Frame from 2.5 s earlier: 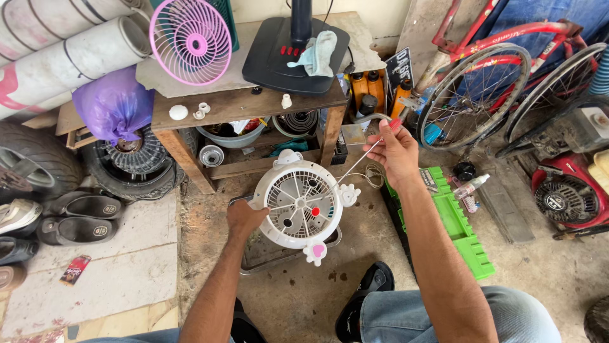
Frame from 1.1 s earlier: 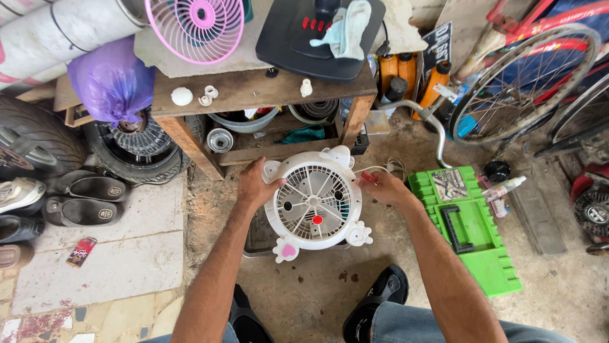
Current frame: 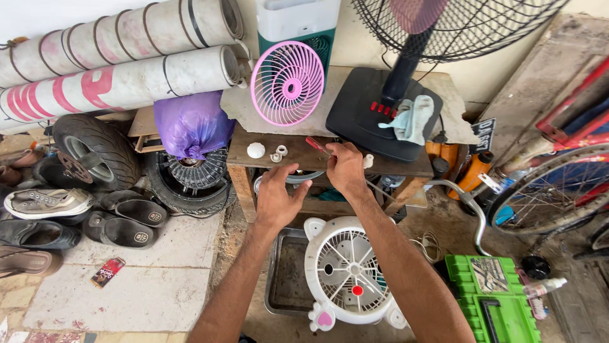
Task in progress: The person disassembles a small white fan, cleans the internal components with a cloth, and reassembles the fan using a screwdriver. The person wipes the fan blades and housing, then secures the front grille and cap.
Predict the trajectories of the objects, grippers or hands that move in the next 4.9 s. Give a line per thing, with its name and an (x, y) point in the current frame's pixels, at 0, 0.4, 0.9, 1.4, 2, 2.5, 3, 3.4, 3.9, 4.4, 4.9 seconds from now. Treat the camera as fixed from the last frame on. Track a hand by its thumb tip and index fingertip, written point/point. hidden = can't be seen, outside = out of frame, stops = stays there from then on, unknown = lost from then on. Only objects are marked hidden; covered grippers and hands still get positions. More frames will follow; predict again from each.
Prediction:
small white plastic flanged bushing: (368, 161) (368, 161) (368, 162) (373, 184) (412, 293) (414, 249) (375, 226) (322, 222) hidden hidden hidden
left hand: (308, 183)/(296, 166) (308, 182)/(298, 169) (318, 186)/(308, 173) (355, 208)/(343, 180) (407, 301)/(420, 264) (424, 256)/(408, 243) (374, 225)/(361, 228) (322, 225)/(313, 228) (352, 229)/(342, 231) (363, 232)/(351, 235) (367, 236)/(356, 238)
right hand: (334, 158)/(329, 146) (329, 155)/(322, 147) (369, 159)/(366, 152) (380, 188)/(372, 174) (414, 265)/(395, 240) (421, 242)/(403, 238) (386, 256)/(390, 249) (398, 251)/(383, 257) (368, 280)/(373, 273) (393, 282)/(389, 283) (405, 280)/(399, 281)

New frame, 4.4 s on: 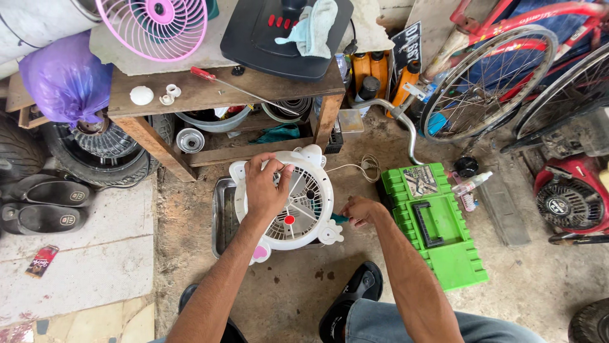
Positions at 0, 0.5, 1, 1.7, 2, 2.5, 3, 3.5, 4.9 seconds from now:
small white plastic flanged bushing: hidden hidden hidden (300, 164) (295, 169) (284, 178) (273, 187) (279, 193) (290, 195)
teal cloth: (339, 219) (344, 218) (357, 200) (334, 162) (289, 171) (290, 198) (330, 172) (305, 186) (312, 183)
left hand: (292, 168)/(282, 173) (295, 171)/(285, 175) (305, 181)/(292, 180) (323, 170)/(316, 165) (297, 152)/(293, 145) (295, 190)/(293, 177) (286, 194)/(271, 165) (279, 201)/(271, 184) (290, 198)/(291, 181)
right hand: (344, 214)/(341, 216) (351, 210)/(347, 211) (371, 182)/(366, 187) (419, 131)/(403, 127) (282, 205)/(281, 186) (316, 172)/(282, 174) (324, 177)/(323, 159) (293, 184)/(302, 179) (299, 184)/(301, 175)

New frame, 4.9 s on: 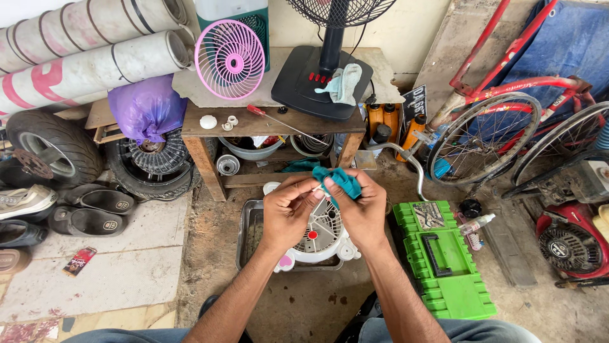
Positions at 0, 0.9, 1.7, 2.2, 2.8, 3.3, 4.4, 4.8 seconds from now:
small white plastic flanged bushing: (320, 191) (323, 187) (315, 181) (329, 189) (323, 194) (327, 198) (311, 177) (313, 180)
teal cloth: (338, 182) (346, 181) (336, 188) (352, 178) (355, 176) (343, 183) (327, 198) (352, 176)
left hand: (320, 194)/(321, 181) (323, 192)/(324, 184) (314, 191)/(316, 185) (319, 193)/(327, 187) (316, 198)/(321, 190) (321, 203)/(325, 196) (304, 188)/(307, 181) (310, 189)/(311, 188)
right hand: (328, 182)/(330, 176) (333, 182)/(334, 172) (323, 188)/(328, 178) (345, 177)/(343, 170) (349, 173)/(346, 168) (331, 185)/(333, 177) (311, 197)/(317, 197) (345, 181)/(344, 177)

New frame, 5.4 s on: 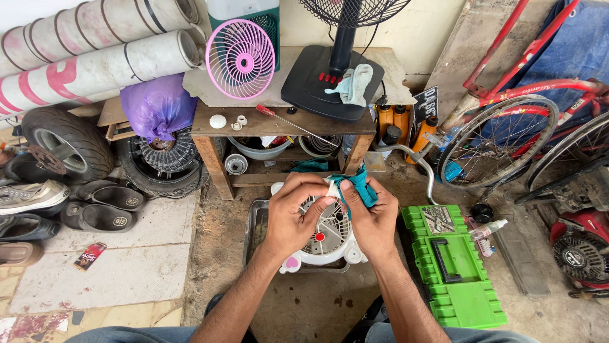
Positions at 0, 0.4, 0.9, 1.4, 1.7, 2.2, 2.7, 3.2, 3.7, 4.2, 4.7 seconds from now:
small white plastic flanged bushing: (333, 189) (328, 187) (339, 198) (327, 179) (329, 183) (315, 180) (302, 163) (300, 162) (301, 178) (316, 197) (317, 214)
teal cloth: (358, 188) (366, 181) (360, 186) (360, 187) (356, 192) (344, 176) (315, 108) (316, 120) stops
left hand: (334, 199)/(329, 191) (321, 192)/(326, 183) (331, 202)/(336, 198) (322, 191)/(322, 182) (324, 195)/(326, 188) (311, 187)/(316, 185) (299, 172)/(304, 171) (305, 172)/(305, 159) (311, 187)/(305, 173) (301, 195)/(299, 205) (317, 234)/(310, 204)
right hand: (344, 185)/(341, 189) (361, 179)/(354, 177) (356, 180)/(348, 184) (343, 187)/(346, 184) (339, 191)/(346, 187) (333, 180)/(338, 173) (317, 116)/(321, 102) (320, 114)/(323, 113) (316, 180)/(311, 171) (322, 199)/(321, 193) (321, 219)/(319, 212)

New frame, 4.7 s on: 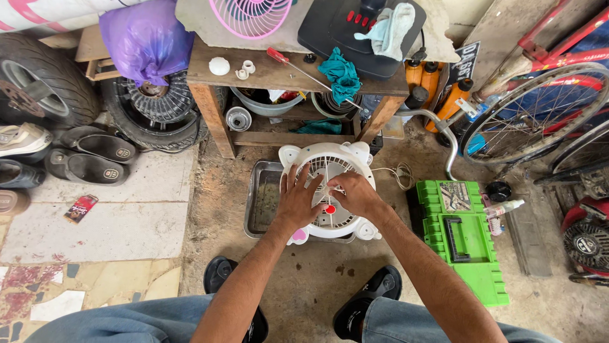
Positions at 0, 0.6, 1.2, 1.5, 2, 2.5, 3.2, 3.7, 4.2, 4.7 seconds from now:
long red-handled screwdriver: (312, 77) (312, 77) (312, 77) (312, 77) (307, 81) (306, 55) (390, 120) (411, 148) (505, 163) (524, 170)
tiny metal screw: (290, 76) (290, 76) hidden hidden hidden hidden hidden (322, 167) (326, 164) (331, 170)
left hand: (326, 209)/(320, 176) (327, 205)/(323, 182) (303, 177)/(302, 173) (292, 140)/(286, 141) (276, 99)/(270, 95) (299, 87)/(294, 85) (314, 117)/(316, 113) (319, 169)/(319, 155) (320, 169)/(325, 162) (324, 172)/(332, 168)
right hand: (332, 193)/(330, 186) (331, 195)/(329, 185) (337, 196)/(331, 178) (322, 161)/(320, 148) (314, 88)/(315, 85) (316, 70)/(318, 69) (383, 112)/(378, 103) (409, 143)/(423, 114) (508, 142)/outside (555, 150)/outside

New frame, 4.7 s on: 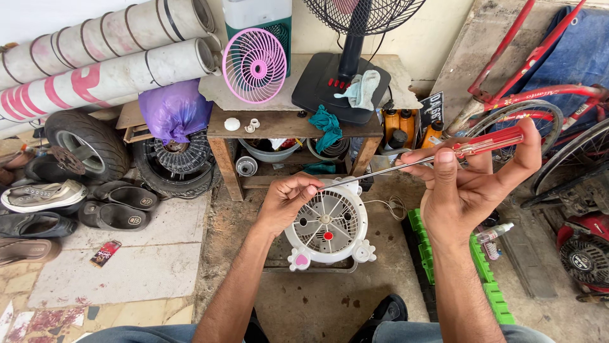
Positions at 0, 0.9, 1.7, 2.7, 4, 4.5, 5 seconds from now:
long red-handled screwdriver: (423, 159) (386, 160) (328, 184) (322, 188) (313, 193) (327, 189) (340, 184)
tiny metal screw: (322, 189) (329, 196) (322, 216) hidden hidden hidden hidden
left hand: (315, 190)/(322, 186) (325, 202)/(327, 196) (322, 219)/(321, 214) stops
right hand: (443, 147)/(517, 131) (397, 148)/(455, 121) (328, 183)/(337, 158) (315, 188)/(319, 166) (310, 194)/(307, 174) (328, 188)/(333, 166) (343, 179)/(356, 156)

